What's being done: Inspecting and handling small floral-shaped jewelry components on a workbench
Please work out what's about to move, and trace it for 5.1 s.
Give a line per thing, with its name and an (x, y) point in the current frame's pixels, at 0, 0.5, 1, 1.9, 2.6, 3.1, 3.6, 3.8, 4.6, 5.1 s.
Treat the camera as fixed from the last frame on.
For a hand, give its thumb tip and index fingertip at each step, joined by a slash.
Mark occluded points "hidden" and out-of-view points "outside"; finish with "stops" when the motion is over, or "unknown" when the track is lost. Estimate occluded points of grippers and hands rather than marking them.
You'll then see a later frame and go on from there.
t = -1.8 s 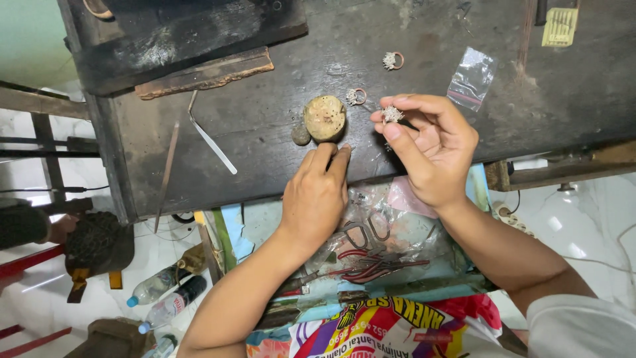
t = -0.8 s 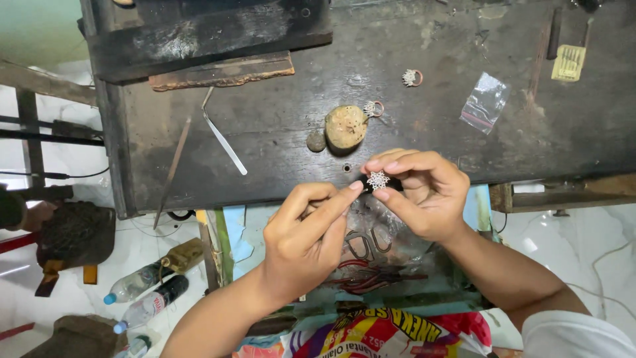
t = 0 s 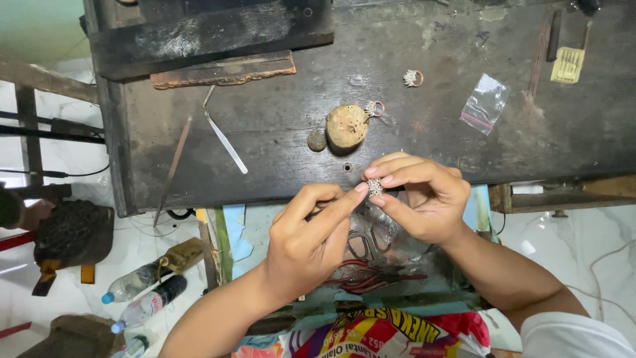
silver floral cluster ring: (375, 186) (374, 186) (374, 188) (403, 148) (398, 149) stops
left hand: (346, 211)/(364, 190) (343, 197)/(368, 190) (341, 198)/(366, 189) (325, 192)/(336, 173) (346, 245)/(352, 236) (348, 243)/(351, 238) (346, 244)/(356, 233) (344, 248)/(344, 244) (346, 247)/(347, 242) (348, 245)/(355, 236)
right hand: (374, 202)/(388, 187) (368, 198)/(381, 187) (368, 198)/(381, 189) (401, 160)/(423, 146) (394, 162)/(417, 146) stops

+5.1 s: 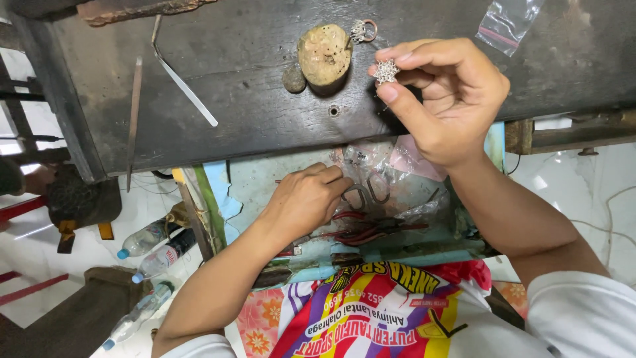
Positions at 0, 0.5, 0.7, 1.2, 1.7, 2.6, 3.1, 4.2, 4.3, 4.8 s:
left hand: (338, 194)/(347, 183) (339, 190)/(345, 179) (338, 193)/(347, 180) (338, 193)/(348, 180) (339, 194)/(343, 185) (337, 190)/(338, 186) (274, 122)/(279, 101) (336, 194)/(340, 188) stops
right hand: (383, 91)/(411, 65) (383, 91)/(411, 65) (384, 92)/(411, 66) (383, 92)/(410, 67) (383, 92)/(410, 66) (385, 89)/(414, 63) (391, 83)/(420, 55) (391, 85)/(420, 58) stops

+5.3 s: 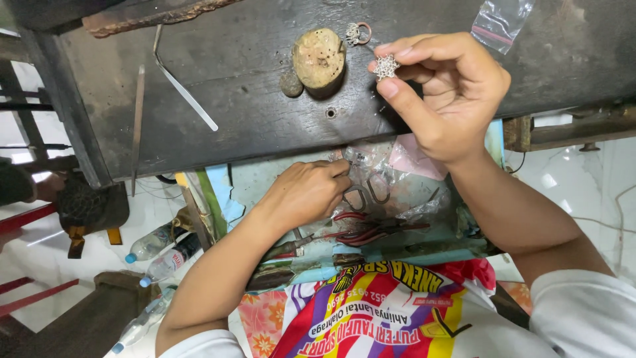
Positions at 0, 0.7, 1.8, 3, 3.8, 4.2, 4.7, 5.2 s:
silver floral cluster ring: (386, 67) (392, 64) (392, 66) (370, 107) (362, 120) (361, 120) (358, 119) (356, 123)
left hand: (338, 189)/(334, 191) (308, 158)/(317, 144) (290, 146)/(295, 125) (315, 148)/(337, 112) (311, 155)/(331, 120) (313, 156)/(330, 123) (312, 152)/(329, 119) (309, 152)/(326, 123)
right hand: (383, 87)/(412, 61) (391, 85)/(416, 56) (391, 88)/(417, 57) (374, 128)/(392, 101) (361, 139)/(381, 118) (358, 139)/(379, 122) (356, 137)/(376, 119) (353, 140)/(373, 122)

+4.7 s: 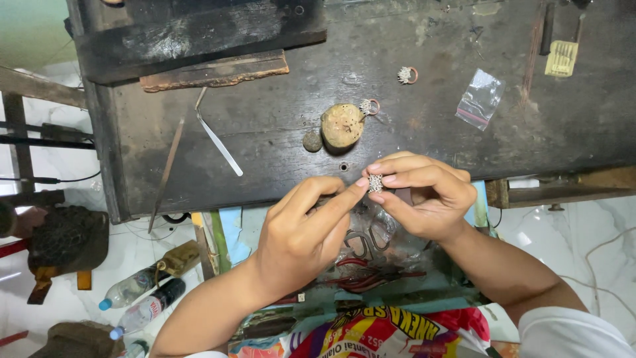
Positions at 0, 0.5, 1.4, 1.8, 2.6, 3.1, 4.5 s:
silver floral cluster ring: (375, 183) (373, 186) (401, 155) (405, 158) (395, 159) stops
left hand: (344, 207)/(363, 183) (341, 206)/(360, 186) (260, 201)/(264, 182) (277, 288)/(280, 279) (281, 244)/(288, 229) (283, 243)/(288, 230) (289, 227)/(293, 213)
right hand: (372, 196)/(390, 184) (370, 198)/(388, 186) (400, 166)/(424, 152) (405, 166)/(430, 150) (394, 167)/(419, 155) stops

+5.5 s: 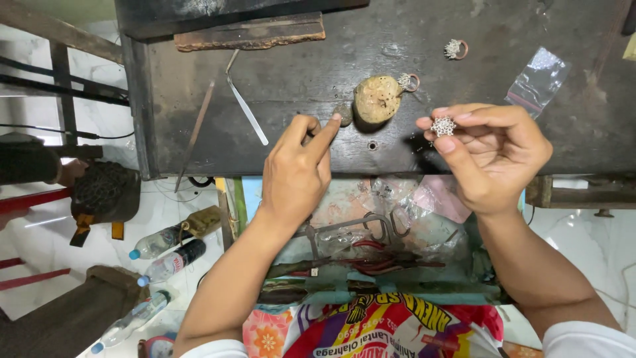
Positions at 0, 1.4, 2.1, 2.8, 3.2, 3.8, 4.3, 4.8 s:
silver floral cluster ring: (443, 126) (436, 131) (435, 135) (435, 136) (436, 137) (432, 140) (427, 142) (436, 152)
left hand: (326, 140)/(338, 118) (324, 166)/(333, 146) (324, 164)/(334, 146) (322, 163)/(336, 144) (322, 166)/(335, 146) (323, 164)/(335, 145) (322, 162)/(334, 145) (367, 181)/(391, 157)
right hand: (442, 140)/(470, 122) (437, 147)/(461, 126) (436, 151)/(460, 129) (435, 154)/(460, 131) (437, 154)/(460, 132) (434, 156)/(457, 134) (431, 160)/(450, 135) (434, 168)/(456, 146)

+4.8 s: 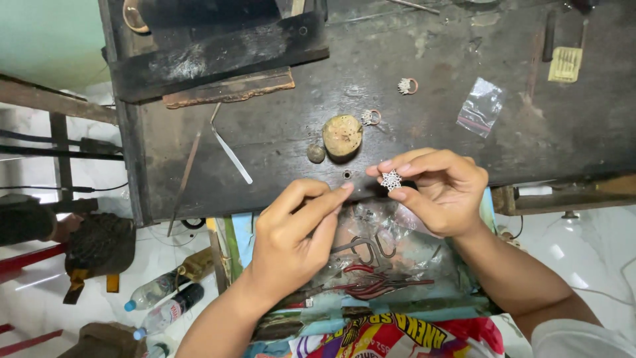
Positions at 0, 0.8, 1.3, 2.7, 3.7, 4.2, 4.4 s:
silver floral cluster ring: (392, 180) (383, 195) (379, 195) stops
left hand: (332, 212)/(349, 190) (348, 217)/(366, 197) (347, 216)/(365, 197) (345, 214)/(362, 194) (346, 213)/(361, 193) (345, 217)/(361, 195) (349, 217)/(363, 195)
right hand: (393, 194)/(406, 174) (381, 209)/(397, 192) (378, 209)/(393, 194) (371, 207)/(388, 195) stops

